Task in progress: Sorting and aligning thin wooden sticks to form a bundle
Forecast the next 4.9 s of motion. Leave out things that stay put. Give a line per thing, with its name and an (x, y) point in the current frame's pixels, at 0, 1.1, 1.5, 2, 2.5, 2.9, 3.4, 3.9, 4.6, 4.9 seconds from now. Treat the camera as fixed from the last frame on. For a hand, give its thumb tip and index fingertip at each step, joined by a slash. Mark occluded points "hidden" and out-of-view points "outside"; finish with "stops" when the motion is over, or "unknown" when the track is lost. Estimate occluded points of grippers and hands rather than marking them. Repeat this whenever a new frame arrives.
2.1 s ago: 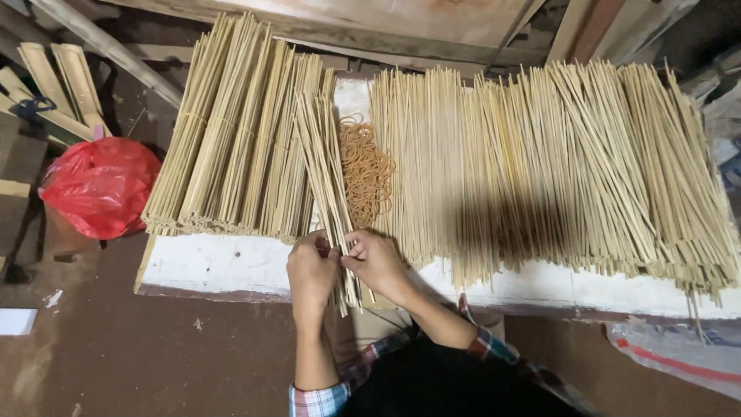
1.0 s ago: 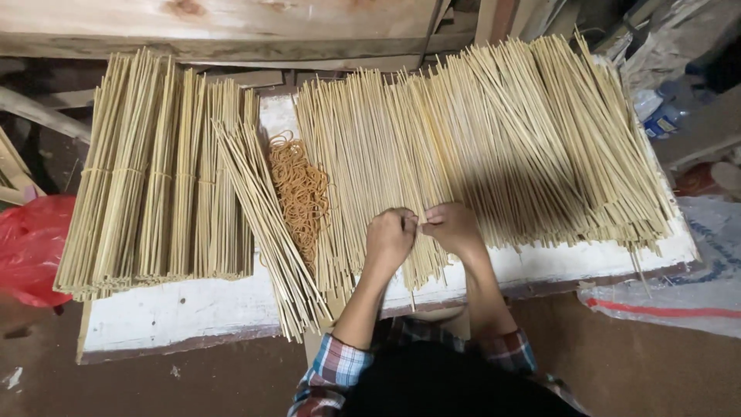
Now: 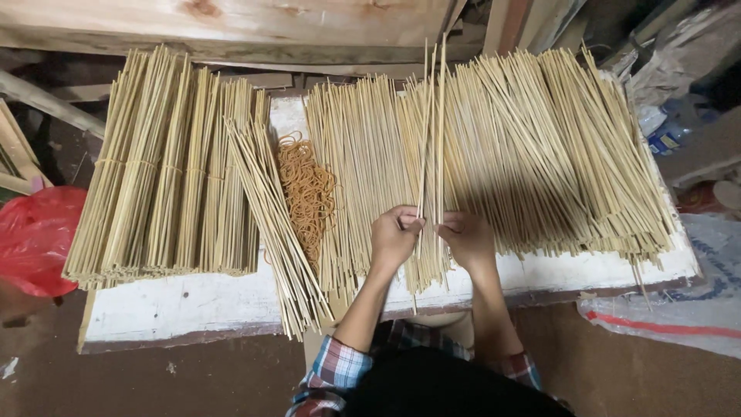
left hand: (423, 223)/(422, 214) (285, 274)/(271, 267) (367, 234)/(364, 228) (422, 227)/(407, 227) (428, 230)/(409, 224) (418, 233)/(412, 231) (407, 233)/(403, 220) (293, 272)/(288, 263) (411, 235)/(409, 232) (415, 232)/(413, 232)
right hand: (431, 228)/(436, 226) (287, 275)/(287, 249) (383, 226)/(382, 222) (421, 222)/(427, 216) (428, 226)/(432, 216) (437, 223)/(438, 207) (441, 213)/(445, 201) (303, 265)/(304, 247) (410, 230)/(431, 222) (417, 233)/(423, 222)

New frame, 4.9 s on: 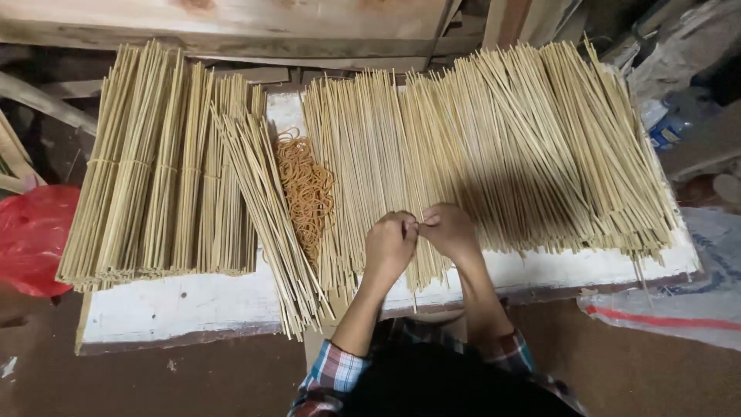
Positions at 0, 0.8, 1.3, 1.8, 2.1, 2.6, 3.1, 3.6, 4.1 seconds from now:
left hand: (416, 228)/(414, 228) (417, 223)/(419, 215) (424, 224)/(418, 219) (347, 242)/(342, 237) (283, 264)/(276, 265) (379, 234)/(373, 229) (423, 219)/(420, 218) (428, 213)/(430, 210) (427, 217)/(426, 210)
right hand: (418, 229)/(423, 218) (426, 225)/(428, 215) (445, 219)/(451, 212) (372, 239)/(374, 224) (293, 264)/(296, 250) (399, 221)/(401, 214) (456, 210)/(456, 211) (428, 224)/(429, 214) (464, 202)/(465, 209)

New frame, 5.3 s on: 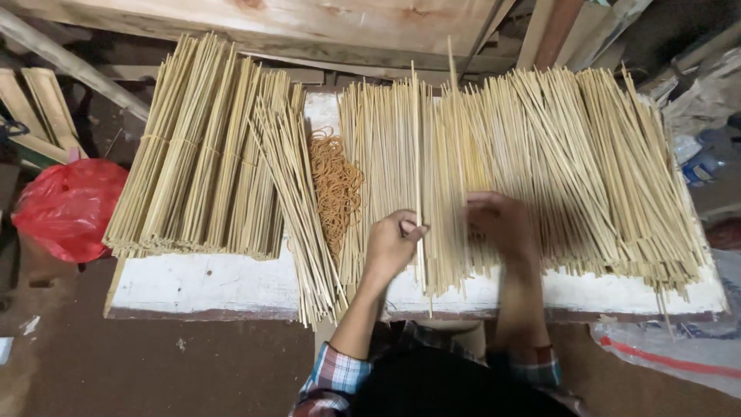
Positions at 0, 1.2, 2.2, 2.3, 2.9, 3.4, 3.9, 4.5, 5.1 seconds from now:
left hand: (426, 238)/(422, 228) (434, 221)/(430, 218) (451, 220)/(449, 213) (452, 220)/(450, 215) (452, 219)/(448, 217) (449, 221)/(444, 215) (392, 236)/(382, 223) (295, 261)/(284, 270) (292, 270)/(311, 274)
right hand: (468, 214)/(465, 198) (479, 218)/(479, 222) (463, 226)/(455, 220) (479, 223)/(474, 219) (505, 208)/(504, 215) (491, 206)/(493, 212) (419, 227)/(410, 213) (304, 261)/(326, 263) (296, 257)/(324, 246)

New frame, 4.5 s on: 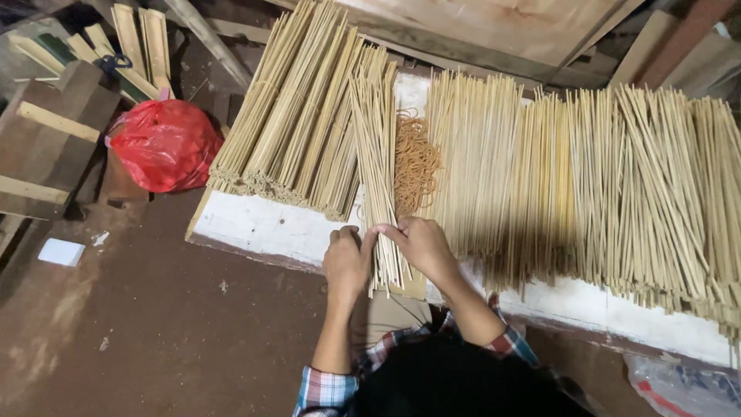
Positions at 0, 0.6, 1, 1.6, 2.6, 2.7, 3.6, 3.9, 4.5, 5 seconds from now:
bundle of thin wooden sticks: (379, 185) (384, 186) (396, 187) (410, 187) (437, 158) (434, 157) (392, 130) (390, 152) (394, 156) (360, 243)
left hand: (374, 229)/(357, 236) (375, 235)/(386, 245) (383, 244)/(392, 220) (382, 210)/(393, 206) (394, 232)/(398, 229) (399, 208)/(406, 207) (422, 182)/(395, 137) (431, 205)/(407, 168) (427, 200)/(409, 178) (418, 258)/(414, 198)
right hand: (382, 231)/(397, 239) (382, 224)/(400, 222) (409, 225)/(410, 221) (420, 229)/(418, 223) (438, 239)/(435, 225) (437, 241)/(436, 226) (375, 227)/(393, 197) (370, 233)/(390, 192) (366, 220)/(376, 197) (425, 210)/(421, 213)

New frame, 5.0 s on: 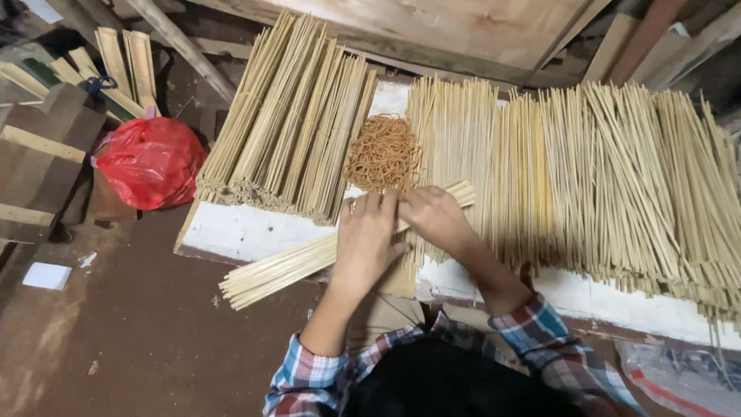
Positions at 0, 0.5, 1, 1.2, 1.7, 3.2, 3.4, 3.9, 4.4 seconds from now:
bundle of thin wooden sticks: (347, 244) (354, 244) (357, 235) (375, 228) (408, 217) (419, 211) (417, 209) (389, 232) (461, 149)
tan rubber band: hidden (409, 169) (441, 161) (471, 171) (441, 213) (430, 235) (449, 214) (450, 234) (474, 210)
left hand: (403, 255)/(395, 196) (385, 246)/(385, 231) (381, 243)/(383, 217) (396, 239)/(400, 211) (435, 226)/(432, 202) (457, 214)/(435, 180) (457, 223)/(436, 202) (420, 239)/(436, 238) (451, 128)/(407, 102)
right hand: (408, 209)/(405, 212) (413, 177)/(409, 171) (433, 169)/(433, 160) (459, 168)/(460, 167) (459, 219)/(448, 225) (417, 263)/(428, 292) (526, 211)/(512, 197) (467, 235)/(447, 214) (453, 230)/(451, 216)

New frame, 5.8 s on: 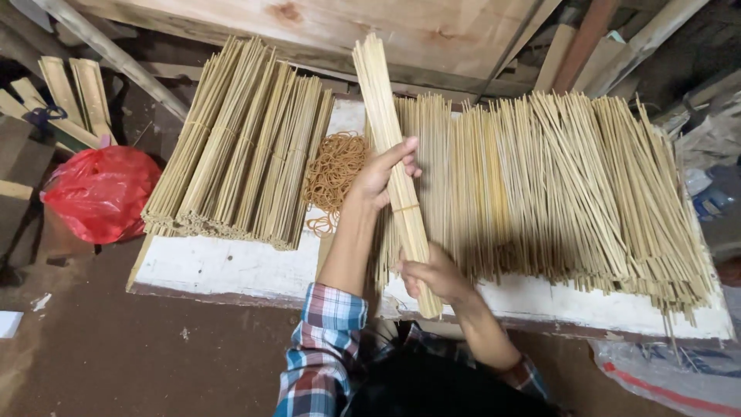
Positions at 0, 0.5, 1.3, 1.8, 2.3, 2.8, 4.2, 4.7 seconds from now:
bundle of thin wooden sticks: (398, 180) (351, 182) (277, 151) (288, 153) stops
tan rubber band: (405, 208) hidden hidden (288, 151) stops
small handful of thin wooden sticks: hidden hidden hidden hidden hidden (460, 174) (414, 174) (333, 209)
left hand: (416, 141)/(411, 147) (361, 184)/(350, 168) (272, 168)/(287, 157) (399, 206)/(405, 194) (475, 226)/(475, 218) (476, 224)/(472, 216) (407, 236)/(402, 227) (329, 260)/(320, 254)
right hand: (398, 266)/(401, 266) (338, 230)/(356, 195) (283, 150)/(288, 153) (395, 228)/(390, 218) (475, 228)/(486, 225) (473, 223)/(472, 220) (412, 248)/(417, 217) (337, 266)/(338, 262)

